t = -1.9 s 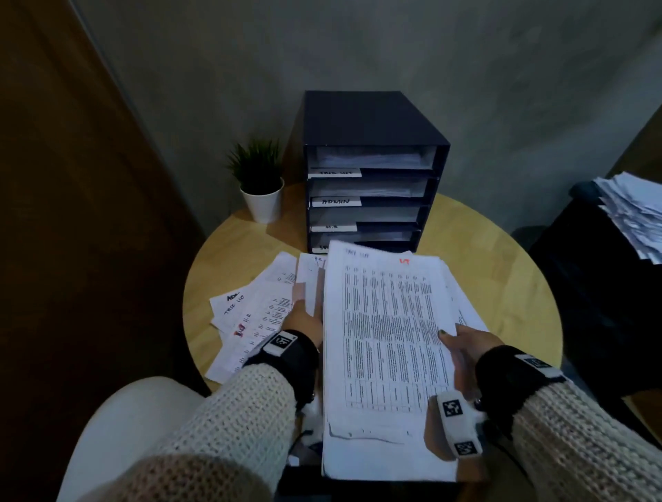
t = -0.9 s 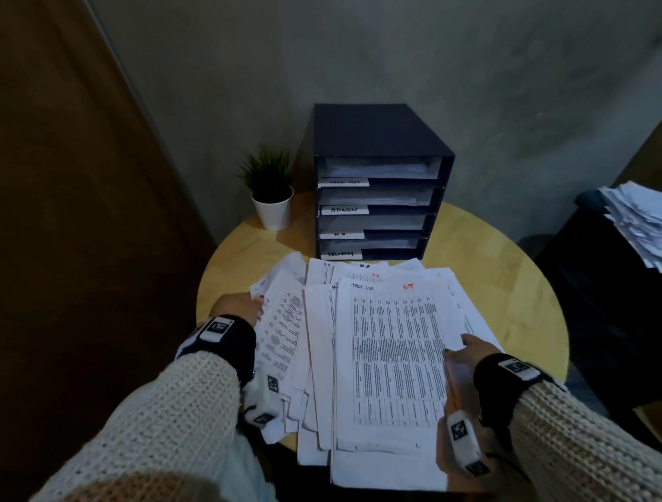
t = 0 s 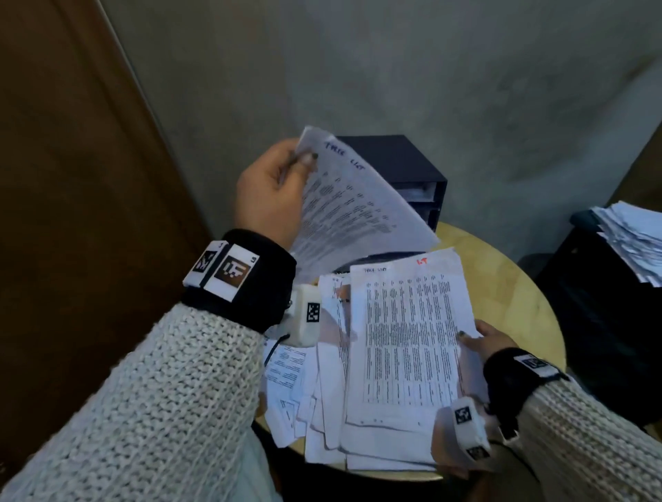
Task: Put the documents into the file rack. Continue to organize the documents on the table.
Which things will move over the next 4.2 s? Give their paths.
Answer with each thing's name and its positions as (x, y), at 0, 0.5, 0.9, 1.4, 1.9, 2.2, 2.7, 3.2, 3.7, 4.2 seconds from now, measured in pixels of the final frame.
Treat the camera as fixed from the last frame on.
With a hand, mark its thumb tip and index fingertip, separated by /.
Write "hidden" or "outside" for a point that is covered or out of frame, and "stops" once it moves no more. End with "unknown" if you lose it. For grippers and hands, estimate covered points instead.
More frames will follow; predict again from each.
stack of task list papers: (408, 352) (392, 337) (365, 350) (383, 297) (381, 240) (385, 220) (383, 194) stops
task list sheet: (346, 212) (373, 300) (362, 332) (383, 282) (380, 227) (383, 206) hidden hidden hidden hidden
stack of HR papers: hidden hidden hidden hidden (388, 363) (388, 363) (388, 363) (388, 363) (388, 363) (379, 384)
left hand: (308, 155)/(323, 152) (313, 205)/(316, 211) (302, 251)/(294, 246) (328, 277)/(330, 274) (340, 264)/(335, 257) (342, 226)/(335, 226) (348, 204)/(349, 199) (352, 204)/(350, 200) (335, 251)/(347, 242) (321, 340)/(312, 335)
right hand: (459, 333)/(467, 323) (434, 312)/(430, 293) (431, 308)/(416, 321) (422, 313)/(434, 303) (414, 247)/(428, 245) (435, 245)/(429, 248) (420, 215)/(423, 209) (395, 206)/(395, 198) (408, 286)/(408, 283) (418, 353)/(424, 352)

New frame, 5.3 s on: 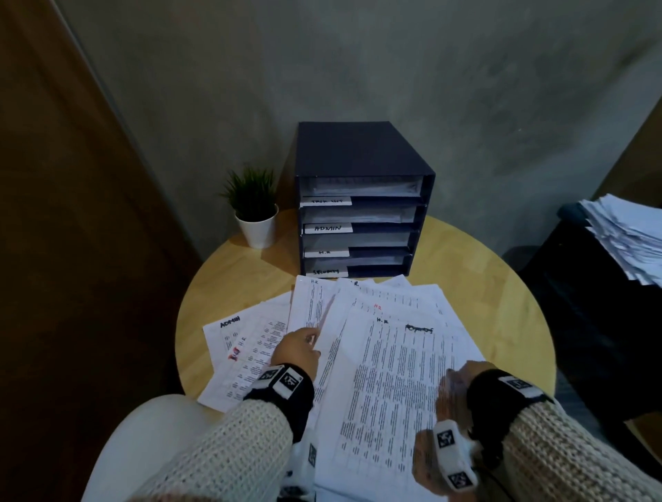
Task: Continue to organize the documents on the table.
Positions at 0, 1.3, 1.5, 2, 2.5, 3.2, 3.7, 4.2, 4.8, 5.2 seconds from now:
stack of HR papers: (388, 398) (378, 385) (376, 370) (381, 394) (377, 395) (384, 383) (376, 373) (400, 377) (394, 382) (395, 382)
printed sheet with small HR heading: (310, 302) (310, 302) (310, 302) (306, 324) (311, 315) (256, 246) (365, 346) (398, 361) (389, 364) (393, 365)
left hand: (311, 353)/(316, 333) (328, 358)/(318, 343) (319, 343)/(318, 331) (295, 347)/(280, 341) (287, 334)/(288, 329) (173, 254)/(185, 244) (293, 331)/(296, 327) (357, 344)/(358, 336) (329, 353)/(321, 328) (334, 354)/(326, 337)
right hand: (457, 358)/(463, 380) (440, 345)/(453, 350) (425, 342)/(441, 341) (431, 361)/(455, 356) (421, 371)/(444, 354) (432, 372)/(443, 365) (432, 361)/(442, 353) (445, 355)/(473, 355) (447, 372)/(464, 362) (461, 349)/(476, 352)

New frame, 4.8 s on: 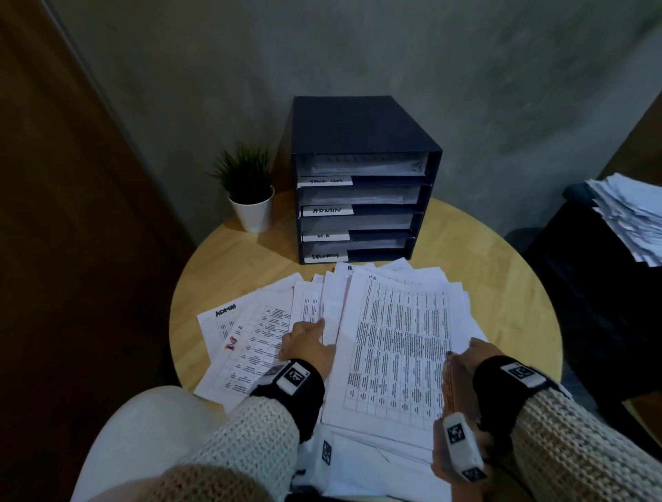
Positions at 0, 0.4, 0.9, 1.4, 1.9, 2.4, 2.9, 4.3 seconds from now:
stack of HR papers: (395, 367) (397, 368) (400, 366) (411, 362) (403, 362) (400, 364) (405, 362) (383, 354)
printed sheet with small HR heading: (393, 352) (398, 352) (398, 350) (412, 349) (405, 345) (399, 348) (404, 349) hidden
printed sheet with bold H.R. heading: (344, 274) (344, 274) (344, 274) (344, 274) (344, 274) (344, 274) (366, 282) (386, 380)
left hand: (330, 341)/(321, 315) (335, 341)/(327, 323) (356, 349)/(339, 325) (355, 301)/(365, 324) (331, 313)/(342, 315) (343, 322)/(322, 320) (345, 327)/(342, 324) (324, 337)/(307, 300)
right hand: (452, 358)/(469, 348) (467, 335)/(482, 338) (456, 356)/(470, 341) (456, 356)/(469, 340) (456, 356)/(467, 342) (456, 357)/(464, 343) (464, 331)/(485, 338) (457, 312)/(448, 330)

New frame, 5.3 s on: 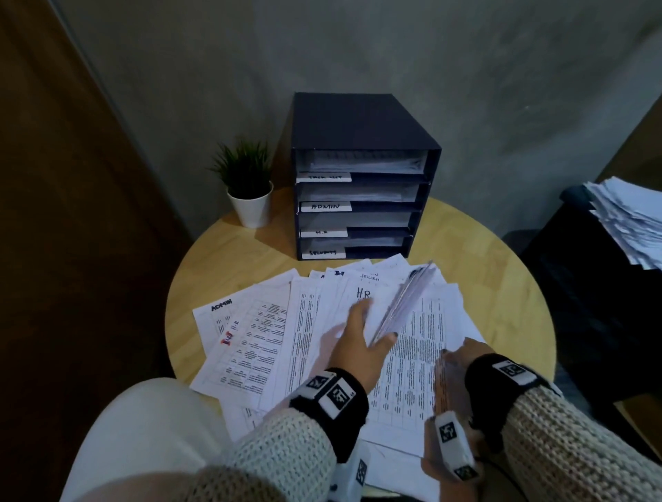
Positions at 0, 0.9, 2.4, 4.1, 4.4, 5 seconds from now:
stack of HR papers: (409, 362) (403, 362) (413, 349) (397, 364) stops
printed sheet with bold H.R. heading: (405, 321) (389, 321) (431, 332) hidden hidden hidden
HR sheet with dark scribble: (339, 275) (339, 275) (338, 249) (398, 354) stops
printed sheet with large HR heading: (352, 305) (352, 305) hidden hidden hidden (356, 288)
left hand: (390, 328)/(374, 298) (344, 316)/(357, 312) (270, 236)/(270, 235) (331, 323)/(345, 326) (342, 313)/(331, 318) (340, 324)/(337, 321)
right hand: (447, 336)/(469, 335) (453, 340)/(468, 342) (450, 333)/(459, 322) (442, 353)/(457, 344) (443, 354)/(457, 343) (447, 347)/(463, 340)

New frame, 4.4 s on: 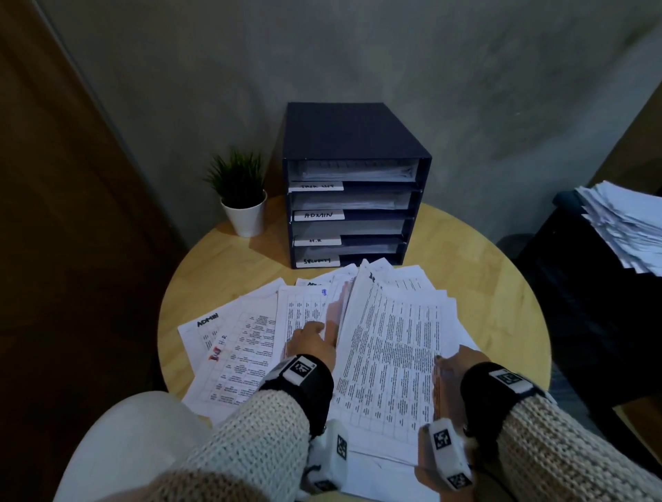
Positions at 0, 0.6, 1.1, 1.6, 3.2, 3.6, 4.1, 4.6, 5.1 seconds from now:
stack of HR papers: (391, 373) (394, 370) (397, 368) (422, 348) (375, 378) (378, 370) (452, 288) (345, 346) (318, 310)
HR sheet with dark scribble: (389, 362) (392, 362) (395, 355) (428, 331) hidden hidden hidden hidden hidden
printed sheet with large HR heading: hidden (347, 297) (326, 278) (331, 268) (375, 364) (378, 357) hidden hidden hidden
HR sheet with red scribble: (238, 359) (238, 359) hidden hidden (220, 352) (217, 291) (347, 351) (340, 353) (316, 306)
left hand: (336, 322)/(326, 327) (334, 334)/(331, 330) (273, 257)/(282, 255) (247, 239)/(249, 234) (208, 337)/(196, 341) (189, 217)/(192, 224) (290, 175)/(277, 177) (282, 232)/(271, 234) (239, 236)/(223, 217)
right hand: (438, 362)/(452, 351) (442, 355)/(458, 347) (451, 358)/(464, 344) (453, 330)/(458, 313) (435, 352)/(452, 351) (433, 364)/(454, 345) (439, 329)/(440, 306) (404, 337)/(392, 312) (406, 349)/(404, 330)

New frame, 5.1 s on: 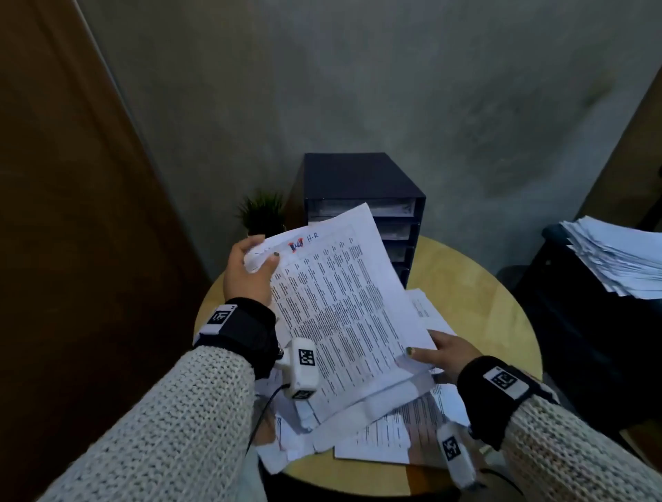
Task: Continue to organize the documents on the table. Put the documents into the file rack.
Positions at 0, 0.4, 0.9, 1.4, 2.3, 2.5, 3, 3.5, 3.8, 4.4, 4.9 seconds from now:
stack of HR papers: (336, 316) (362, 281) (360, 330) (362, 315) (360, 315) (362, 305) (369, 301) (361, 312) (357, 303) (355, 267) (360, 261)
HR sheet with red scribble: (336, 308) (355, 279) (358, 337) (360, 320) (355, 320) (356, 308) (369, 296) (362, 305) (356, 288) (355, 261) hidden
left hand: (275, 256)/(264, 241) (281, 267)/(274, 251) (294, 346)/(287, 326) (294, 319)/(292, 294) (290, 316)/(290, 286) (295, 287)/(307, 252) (308, 266)/(277, 229) (322, 325)/(308, 318) (317, 306)/(307, 306) (324, 274)/(325, 277) (334, 265)/(334, 264)
right hand: (409, 350)/(407, 336) (432, 305)/(439, 298) (428, 318)/(435, 295) (434, 306)/(443, 284) (420, 297)/(424, 278) (410, 303)/(405, 262) (418, 305)/(422, 301) (397, 307)/(412, 318) (388, 298)/(401, 301) (391, 278)/(394, 273) (385, 271)/(381, 267)

